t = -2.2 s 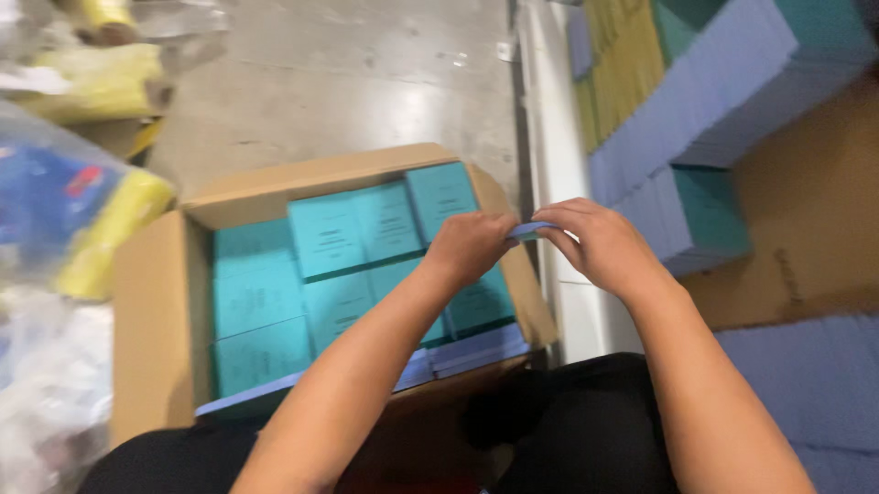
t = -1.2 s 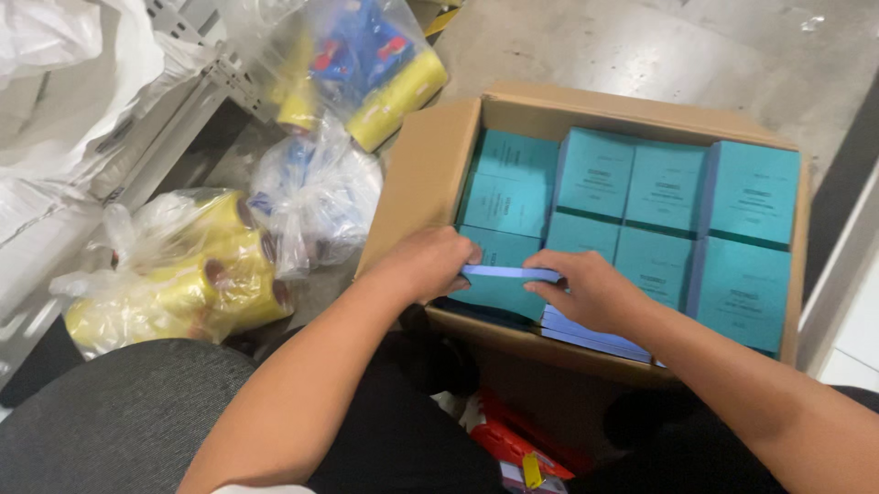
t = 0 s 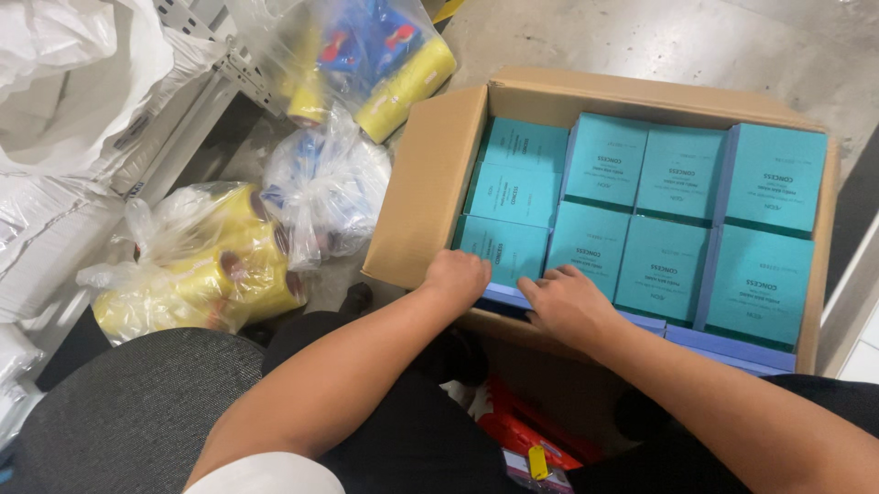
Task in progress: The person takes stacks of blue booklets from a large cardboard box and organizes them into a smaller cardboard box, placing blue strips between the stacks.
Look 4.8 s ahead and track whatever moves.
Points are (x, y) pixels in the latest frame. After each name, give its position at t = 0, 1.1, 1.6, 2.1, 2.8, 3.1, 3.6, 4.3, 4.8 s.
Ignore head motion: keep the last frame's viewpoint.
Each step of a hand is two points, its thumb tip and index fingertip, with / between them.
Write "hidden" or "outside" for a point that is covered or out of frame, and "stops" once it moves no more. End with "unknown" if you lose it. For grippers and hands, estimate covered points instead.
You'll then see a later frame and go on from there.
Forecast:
teal booklet with blue spine: (505, 294) (531, 278) stops
left hand: (475, 279)/(475, 276) (525, 253)/(539, 214) (696, 282)/(727, 258) outside outside outside outside outside outside
right hand: (533, 315)/(533, 294) (580, 308)/(570, 255) (782, 317)/(793, 262) outside outside outside outside outside outside

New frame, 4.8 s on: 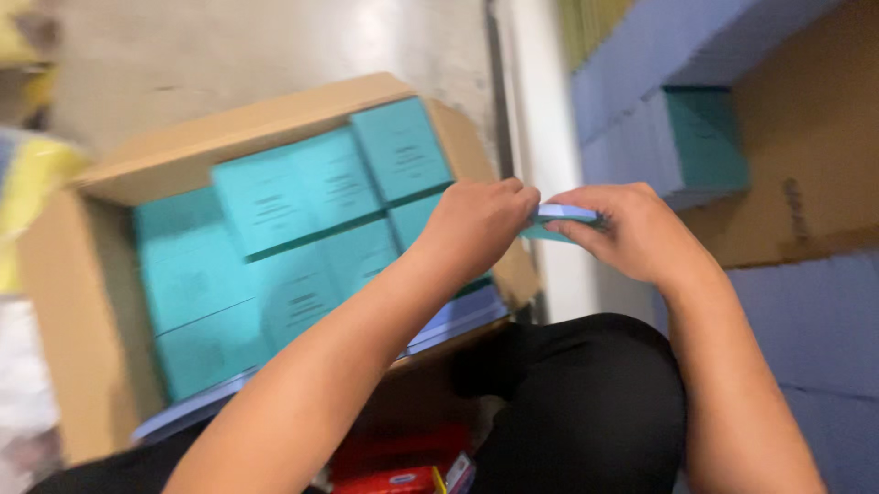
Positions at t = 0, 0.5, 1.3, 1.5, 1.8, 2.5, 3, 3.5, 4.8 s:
teal booklet with blue spine: (560, 221) (238, 394) outside (125, 479) (154, 449) (192, 436) (191, 430) (195, 442) (129, 435)
left hand: (519, 214)/(520, 210) (192, 408)/(194, 387) outside outside/(116, 491) (140, 467)/(150, 419) (169, 440)/(178, 437) (196, 431)/(191, 412) (190, 455)/(193, 453) (120, 448)/(113, 444)
right hand: (554, 229)/(549, 201) (330, 362)/(314, 327) (192, 485)/(176, 471) (229, 470)/(212, 458) (245, 447)/(181, 402) (262, 421)/(225, 396) (251, 422)/(192, 401) (275, 430)/(226, 408) (229, 407)/(191, 385)

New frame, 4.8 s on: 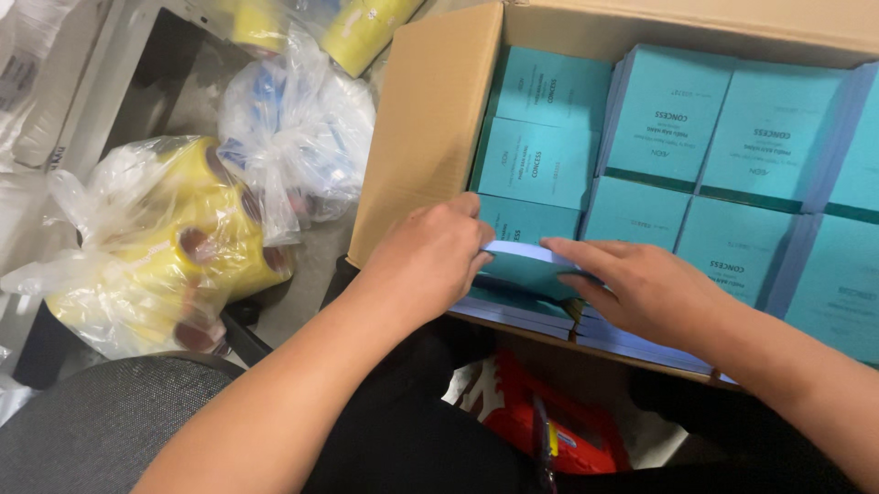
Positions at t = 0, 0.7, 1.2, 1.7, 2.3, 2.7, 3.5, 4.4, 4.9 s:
teal booklet with blue spine: (526, 266) (592, 196) (606, 193) (594, 205) (496, 284) (500, 285) (515, 284) (542, 270) (542, 270)
left hand: (483, 261)/(476, 252) (485, 246)/(497, 236) (492, 278)/(496, 256) (516, 294)/(492, 274) (467, 332)/(452, 314) (450, 291)/(460, 274) (472, 302)/(479, 284) (732, 285)/(780, 294) outside
right hand: (565, 287)/(541, 243) (642, 209)/(638, 178) (655, 208)/(661, 178) (644, 219)/(647, 184) (545, 299)/(541, 281) (547, 308)/(540, 287) (545, 332)/(536, 288) outside outside

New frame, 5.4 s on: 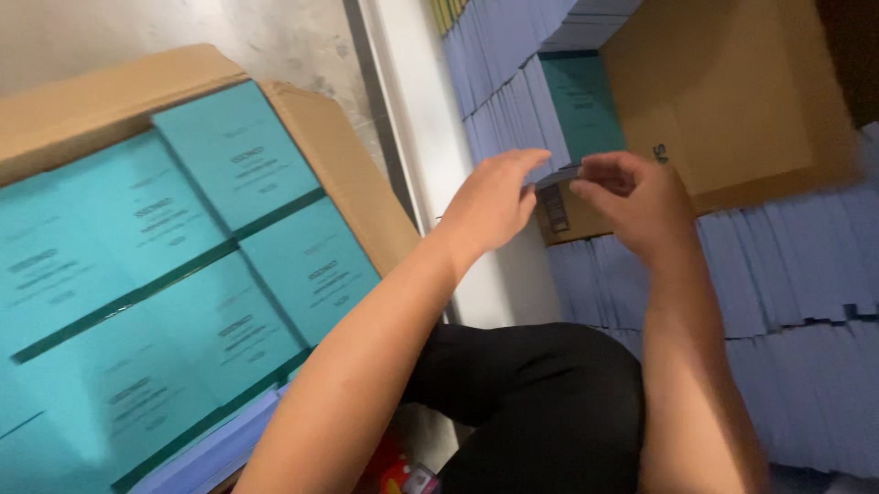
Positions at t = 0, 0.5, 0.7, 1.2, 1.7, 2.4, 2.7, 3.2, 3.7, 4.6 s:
teal booklet with blue spine: (582, 107) (582, 107) (582, 107) (553, 113) (516, 158) (217, 262) outside outside outside (12, 288)
left hand: (528, 189)/(546, 151) (520, 173)/(533, 147) (520, 169)/(533, 145) (491, 160)/(499, 116) (465, 143)/(491, 99) (56, 366)/(44, 350) outside outside outside outside
right hand: (576, 186)/(584, 164) (538, 137)/(563, 121) (547, 130)/(562, 124) (560, 130)/(562, 130) (533, 137)/(536, 133) (138, 340)/(103, 309) outside outside outside outside

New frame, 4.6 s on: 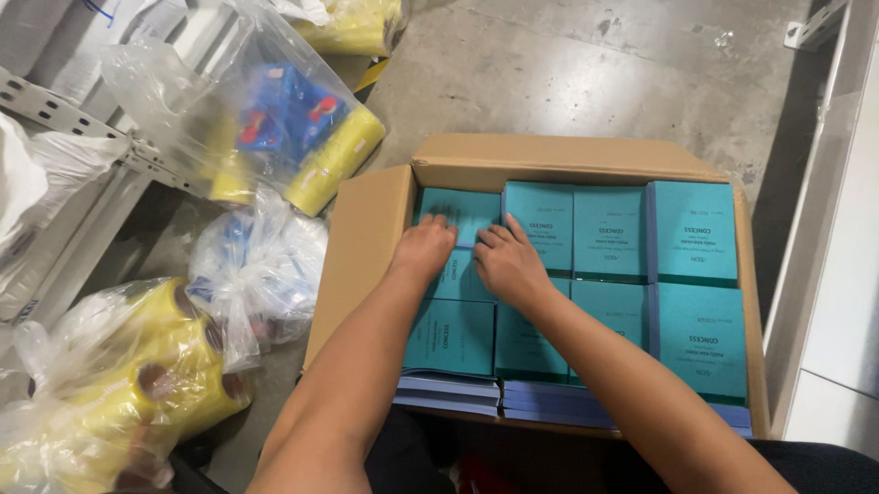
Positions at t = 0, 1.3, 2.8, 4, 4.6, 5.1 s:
teal booklet with blue spine: (460, 220) (467, 203) stops
left hand: (445, 239)/(444, 236) (514, 241)/(542, 222) outside outside outside outside
right hand: (478, 263)/(478, 250) (718, 320)/(718, 277) outside outside outside outside

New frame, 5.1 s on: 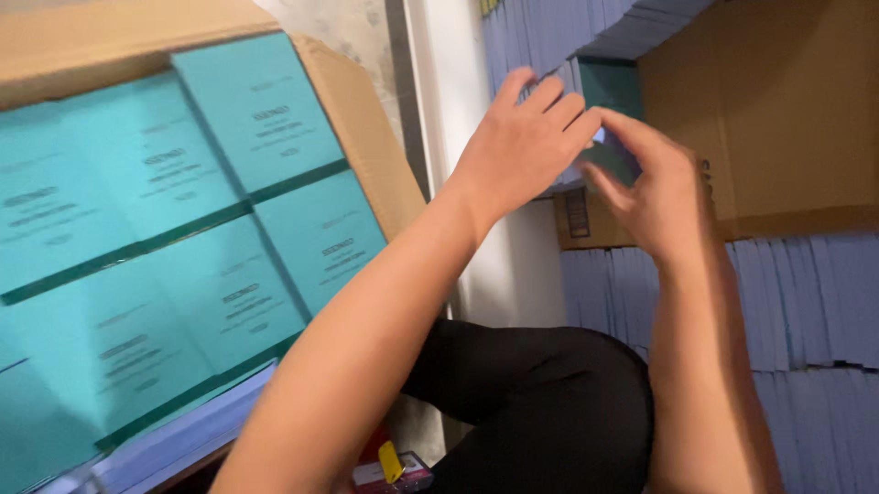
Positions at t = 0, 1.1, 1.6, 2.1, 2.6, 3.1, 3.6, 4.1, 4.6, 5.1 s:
teal booklet with blue spine: (591, 144) outside outside outside outside outside outside outside hidden hidden
left hand: (581, 139)/(580, 123) outside outside outside outside outside (140, 282)/(200, 256) (421, 245)/(450, 226) (539, 183)/(571, 140) (556, 159)/(585, 116)
right hand: (582, 165)/(600, 116) outside outside (12, 425)/outside (50, 431)/(16, 397) (61, 405)/(26, 369) (311, 332)/(290, 270) (538, 248)/(538, 194) (600, 170)/(631, 134) (588, 123)/(605, 108)

